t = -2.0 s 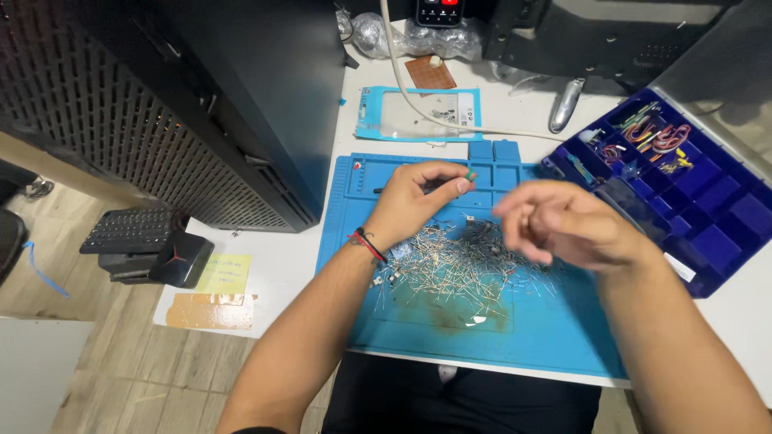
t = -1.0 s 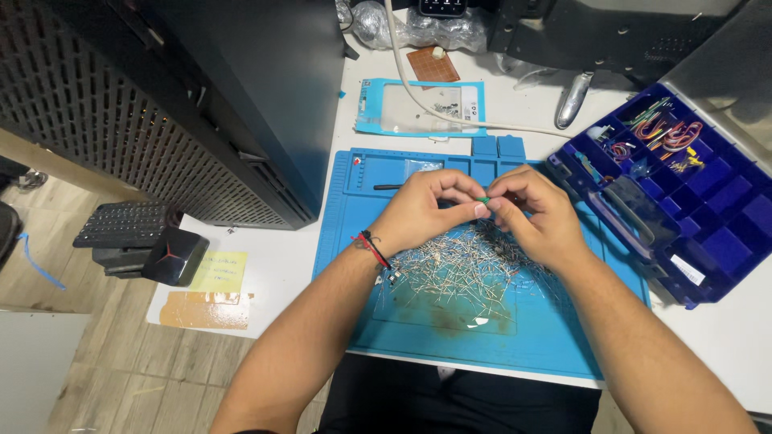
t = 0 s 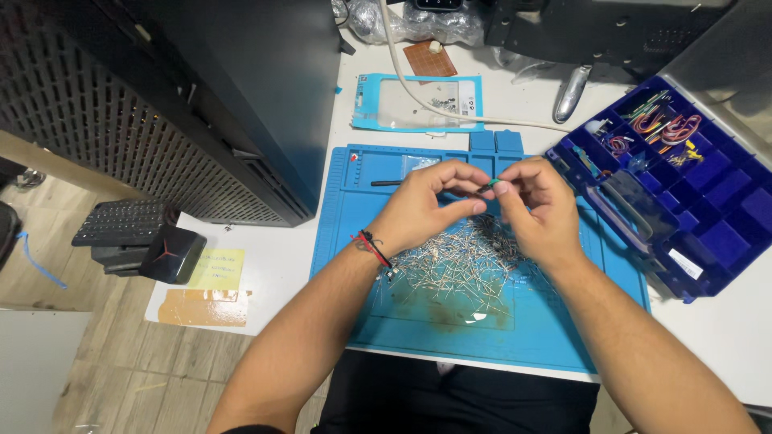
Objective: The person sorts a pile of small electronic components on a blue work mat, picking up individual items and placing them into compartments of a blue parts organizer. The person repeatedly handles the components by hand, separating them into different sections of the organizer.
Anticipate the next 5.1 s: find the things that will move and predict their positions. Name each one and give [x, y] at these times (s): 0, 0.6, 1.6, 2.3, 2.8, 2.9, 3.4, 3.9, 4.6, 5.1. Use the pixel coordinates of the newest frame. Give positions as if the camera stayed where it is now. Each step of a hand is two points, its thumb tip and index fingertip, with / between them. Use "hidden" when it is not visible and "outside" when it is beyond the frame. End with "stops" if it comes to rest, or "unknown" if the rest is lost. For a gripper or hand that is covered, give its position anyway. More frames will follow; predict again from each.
green coiled wire: [493, 183] [487, 182] [478, 177] [488, 190] [627, 124] [624, 129] hidden hidden [618, 142] [618, 142]
left hand: [485, 207]/[490, 184] [479, 185]/[484, 174] [476, 184]/[482, 175] [490, 200]/[494, 186] [483, 189]/[490, 185] [482, 188]/[487, 186] [472, 175]/[477, 173] [420, 139]/[428, 128] [342, 122]/[374, 130] [317, 141]/[341, 79]
right hand: [502, 182]/[503, 177] [491, 190]/[498, 182] [488, 188]/[497, 161] [493, 191]/[490, 182] [631, 131]/[646, 114] [629, 133]/[641, 129] [622, 142]/[622, 142] [610, 146]/[614, 142] [479, 188]/[470, 177] [445, 195]/[443, 191]

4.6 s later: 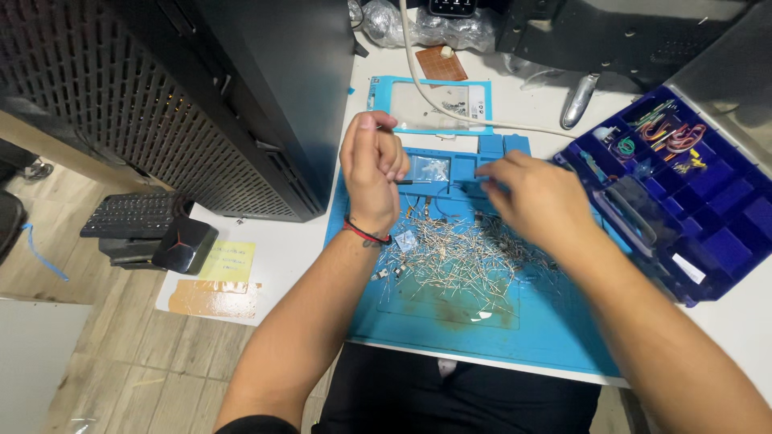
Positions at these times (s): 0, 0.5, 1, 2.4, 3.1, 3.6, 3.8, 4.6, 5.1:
blue jumper wire: [439, 197] hidden hidden [496, 161] [476, 165] [492, 172] [498, 178] [490, 167] [484, 165]
left hand: [363, 117]/[393, 126] [339, 134]/[364, 76] [313, 143]/[413, 122] [486, 180]/[488, 164] [469, 154]/[473, 140] [483, 176]/[493, 166] [487, 187]/[497, 177] [490, 178]/[494, 168] [480, 167]/[485, 155]
right hand: [491, 187]/[482, 176] [456, 194]/[454, 190] [467, 183]/[464, 184] [514, 159]/[504, 163] [479, 181]/[475, 172] [499, 172]/[496, 169] [506, 169]/[526, 146] [489, 173]/[486, 178] [480, 174]/[486, 151]

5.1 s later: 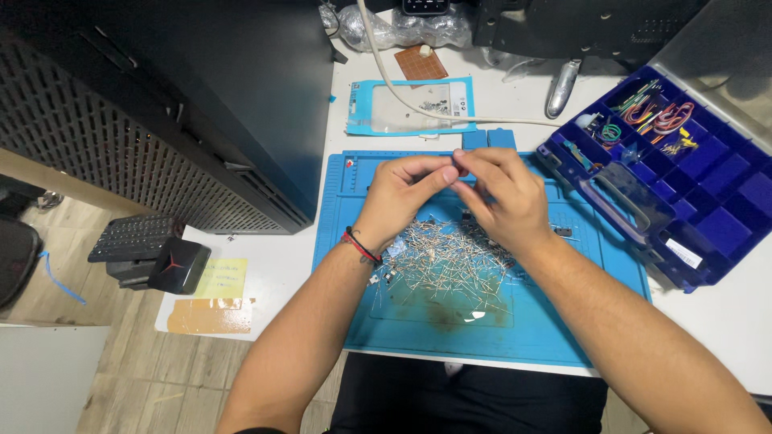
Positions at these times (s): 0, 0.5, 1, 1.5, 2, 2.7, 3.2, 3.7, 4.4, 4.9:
blue jumper wire: [457, 166] [456, 172] [462, 178] [465, 181] [545, 152] hidden hidden hidden hidden hidden
left hand: [455, 169]/[459, 156] [454, 171]/[464, 163] [457, 184]/[467, 174] [460, 192]/[460, 179] [465, 184]/[458, 171] [451, 168]/[455, 177] [445, 167]/[451, 173] [401, 150]/[405, 148] [372, 197]/[378, 176] [370, 291]/[361, 277]
right hand: [455, 176]/[457, 152] [457, 176]/[453, 159] [462, 182]/[461, 169] [464, 183]/[463, 174] [549, 139]/[550, 140] [611, 134]/[617, 124] [635, 147]/[605, 144] [624, 169]/[610, 147] [620, 148]/[622, 134] [451, 259]/[448, 244]

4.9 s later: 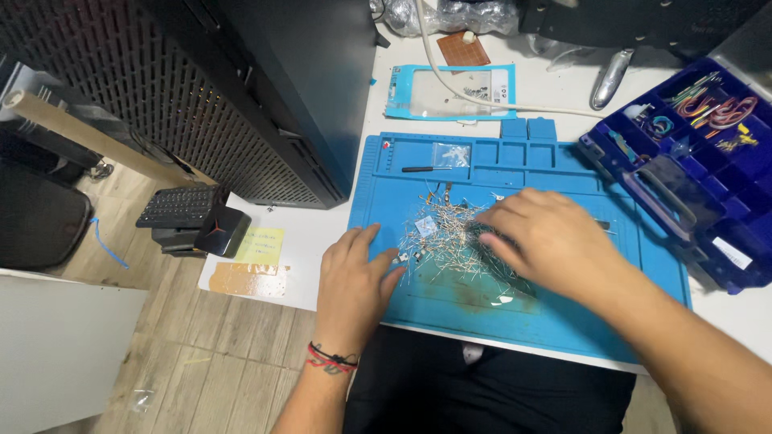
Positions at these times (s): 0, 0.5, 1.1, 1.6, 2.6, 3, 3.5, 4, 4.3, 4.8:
black transistor with metal tab: hidden hidden [513, 203] [546, 247] hidden hidden hidden hidden hidden hidden
left hand: [401, 266]/[393, 252] [421, 251]/[424, 245] [445, 254]/[440, 227] [481, 321]/[450, 250] [487, 301]/[469, 237] [465, 282]/[449, 237] [432, 269]/[405, 218] [426, 232]/[417, 217] [422, 231]/[413, 217] [415, 230]/[410, 217]
right hand: [485, 239]/[483, 225] [460, 245]/[453, 233] [515, 208]/[525, 208] [554, 265]/[556, 249] [491, 293]/[488, 247] [499, 294]/[508, 252] [475, 245]/[474, 228] [469, 236]/[460, 234] [465, 237]/[468, 232] [470, 233]/[475, 229]

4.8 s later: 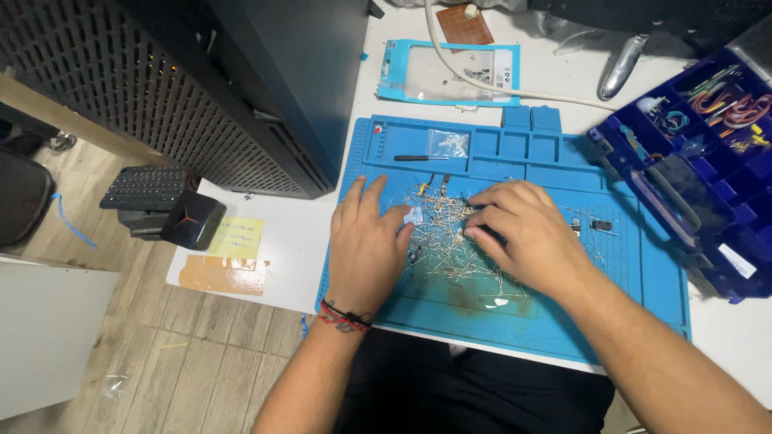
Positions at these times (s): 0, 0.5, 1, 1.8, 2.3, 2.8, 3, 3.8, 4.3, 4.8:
small pale blue packet: [414, 216] [416, 216] [521, 190] [709, 145] [687, 147] stops
pile of resistors and wire leads: [454, 234] [454, 234] [454, 234] [454, 234] [454, 234] [454, 234] [454, 234] [475, 232] [468, 229] [471, 235]
left hand: [410, 226]/[405, 211] [409, 209]/[407, 208] [462, 227]/[464, 218] [442, 234]/[443, 212] [439, 233]/[437, 209] [441, 238]/[421, 196] [463, 255]/[461, 208] [456, 268]/[466, 217] [457, 259]/[445, 241] [457, 251]/[449, 232]
right hand: [469, 231]/[474, 227] [472, 227]/[470, 212] [470, 229]/[468, 217] [728, 143]/[721, 137] [739, 137]/[734, 113] [548, 244]/[543, 222] [531, 279]/[535, 242] [489, 304]/[481, 263] [477, 274]/[482, 252] [470, 231]/[477, 232]

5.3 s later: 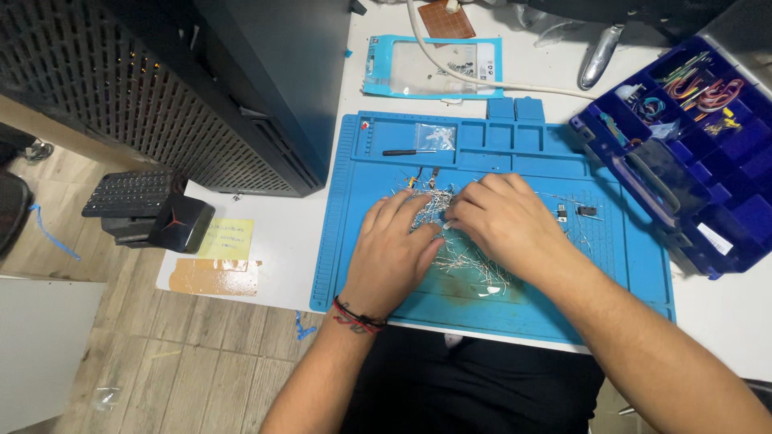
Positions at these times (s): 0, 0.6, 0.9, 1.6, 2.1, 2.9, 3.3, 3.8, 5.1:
small white component: [448, 224] [443, 224] [441, 224] [439, 233] [682, 145] [697, 141] stops
left hand: [442, 242]/[436, 230] [438, 237]/[435, 227] [443, 237]/[440, 214] [435, 236]/[434, 234] [440, 237]/[442, 229] stops
right hand: [454, 222]/[461, 219] [453, 220]/[464, 222] [451, 223]/[452, 222] [448, 235]/[442, 230] [697, 156]/[693, 150] [648, 182]/[646, 181] [592, 219]/[598, 213] [600, 210]/[604, 197] [614, 189]/[598, 198]

